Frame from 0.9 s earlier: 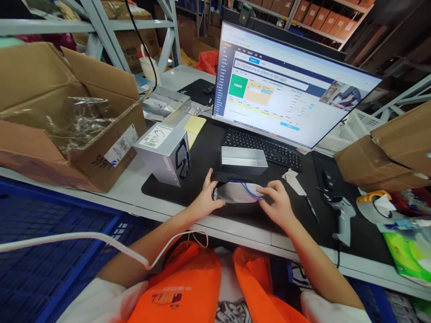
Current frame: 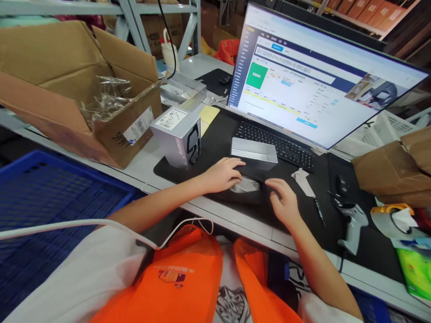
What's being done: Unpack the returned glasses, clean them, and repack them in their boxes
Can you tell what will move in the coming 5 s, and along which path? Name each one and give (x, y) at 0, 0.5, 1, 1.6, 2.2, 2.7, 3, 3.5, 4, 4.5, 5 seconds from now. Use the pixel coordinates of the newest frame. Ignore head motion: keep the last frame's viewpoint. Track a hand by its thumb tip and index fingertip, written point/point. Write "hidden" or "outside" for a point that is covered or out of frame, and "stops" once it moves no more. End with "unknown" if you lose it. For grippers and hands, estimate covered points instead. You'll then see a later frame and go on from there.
black zippered glasses case: (251, 190) (248, 192) (251, 193) (256, 178) (268, 194) (258, 193) (265, 190) (266, 177) (277, 168) (266, 170) (256, 184)
left hand: (240, 181)/(240, 182) (258, 190)/(258, 185) (243, 200)/(262, 180) (246, 190)/(255, 165) (259, 202)/(273, 182) (270, 197)/(266, 187) (277, 179)/(278, 174) (249, 153)/(254, 150) (242, 140)/(255, 147) (241, 136)/(263, 139) (260, 152)/(274, 159)
right hand: (267, 194)/(260, 184) (263, 192)/(259, 189) (265, 193)/(270, 202) (273, 177)/(280, 186) (281, 195)/(286, 206) (265, 183)/(270, 193) (272, 192)/(272, 185) (286, 188)/(286, 188) (310, 186)/(311, 187) (283, 177)/(284, 170) (258, 175)/(259, 172)

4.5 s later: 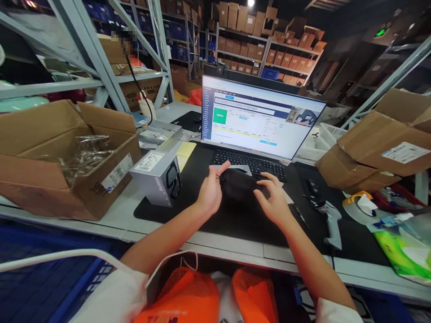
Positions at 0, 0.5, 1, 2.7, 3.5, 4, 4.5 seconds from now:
black zippered glasses case: (239, 188) (234, 202) (237, 202) (231, 174) (231, 189) (226, 194) (227, 192)
silver inner box tray: (232, 169) (232, 169) (232, 169) (230, 190) (232, 204) (227, 205) (227, 205)
left hand: (212, 164)/(231, 163) (229, 174)/(243, 177) (228, 171)/(234, 176) (212, 162)/(218, 162) (227, 175)/(227, 177) (218, 188)/(224, 180) (183, 200)/(170, 192)
right hand: (254, 190)/(255, 185) (235, 194)/(235, 191) (252, 194)/(248, 195) (247, 164)/(244, 164) (240, 177)/(235, 179) (223, 192)/(221, 179) (230, 208)/(224, 183)

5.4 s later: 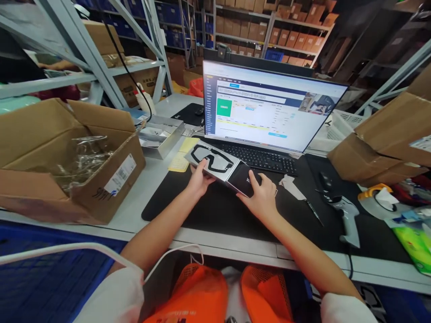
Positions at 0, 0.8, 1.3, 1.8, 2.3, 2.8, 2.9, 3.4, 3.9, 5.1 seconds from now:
silver inner box tray: (238, 188) (246, 195) hidden hidden hidden hidden hidden hidden hidden hidden
silver box sleeve with glasses picture: (212, 161) (215, 165) (221, 170) (219, 163) (235, 173) (234, 174) (236, 174) (233, 174) (249, 186) (240, 181)
gray barcode scanner: (348, 219) (348, 219) (348, 219) (348, 219) (347, 216) (388, 227) (375, 232) (318, 220) (354, 217) (355, 219)
left hand: (206, 158)/(204, 158) (209, 164)/(193, 158) (219, 172)/(209, 163) (222, 184)/(225, 171) (226, 184)/(210, 157) (223, 179)/(211, 158) (222, 178)/(214, 160) (221, 179)/(217, 160) (239, 213)/(237, 175) (232, 210)/(237, 196)
right hand: (241, 191)/(250, 170) (251, 187)/(259, 168) unknown

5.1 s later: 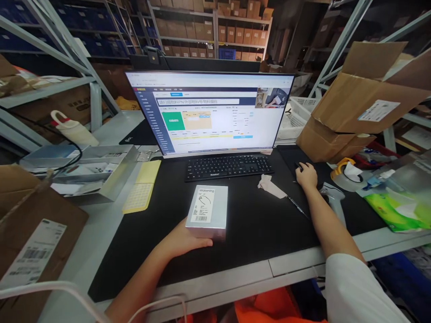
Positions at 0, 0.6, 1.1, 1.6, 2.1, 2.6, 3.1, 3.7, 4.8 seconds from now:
silver box sleeve with glasses picture: (207, 212) (201, 229) stops
yellow sticker sheets: (142, 186) (145, 184) (144, 182) (159, 175) (185, 154) stops
left hand: (211, 243)/(214, 222) (144, 184)/(133, 180) (151, 185)/(142, 181) (157, 188)/(156, 176) (174, 194)/(177, 173) (173, 196)/(177, 171) (176, 194)/(180, 170) (178, 193)/(183, 170) (177, 189)/(180, 167)
right hand: (299, 168)/(300, 163) (298, 166)/(307, 161) (301, 168)/(301, 164) (234, 168)/(234, 167) (175, 189)/(183, 193) (176, 191)/(180, 196) (179, 189)/(181, 195) (178, 188)/(181, 196) (179, 186)/(181, 193)

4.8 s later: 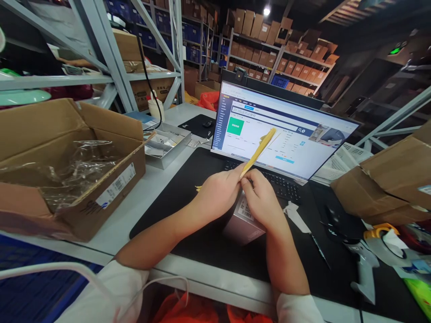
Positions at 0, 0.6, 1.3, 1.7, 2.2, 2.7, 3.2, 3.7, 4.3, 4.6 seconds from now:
silver box sleeve with glasses picture: (243, 223) (243, 223) (243, 223) (243, 223) (243, 223) (240, 216) (242, 216) (243, 218) (251, 217) (251, 216)
yellow sticker sheets: (256, 155) (261, 157) (259, 160) (230, 147) (213, 141) (193, 144) (189, 161) (186, 167) (191, 173) (191, 173)
left hand: (241, 180)/(248, 164) (241, 184)/(252, 167) (240, 180)/(249, 163) (225, 164)/(227, 147) (212, 154)/(213, 140) (197, 150)/(195, 143) (197, 157)/(195, 154) (191, 170)/(184, 162) (249, 228)/(264, 196) (246, 236)/(259, 194)
right hand: (244, 178)/(242, 184) (247, 179)/(243, 184) (250, 179)/(247, 185) (275, 194)/(273, 198) (264, 204)/(268, 213) (264, 227)/(258, 205) (259, 232)/(261, 204) (260, 232)/(262, 208) (293, 255)/(299, 262) (299, 265)/(308, 277)

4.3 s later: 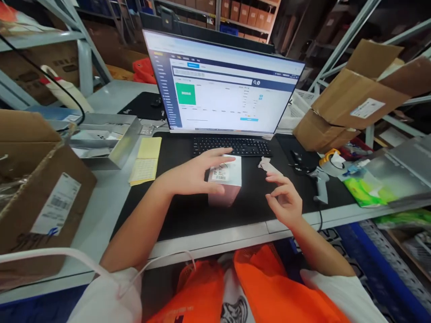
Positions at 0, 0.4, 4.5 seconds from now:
left hand: (225, 189)/(232, 157) (226, 197)/(229, 158) (239, 301)/(243, 291)
right hand: (267, 195)/(272, 198) (273, 201)/(280, 206) unknown

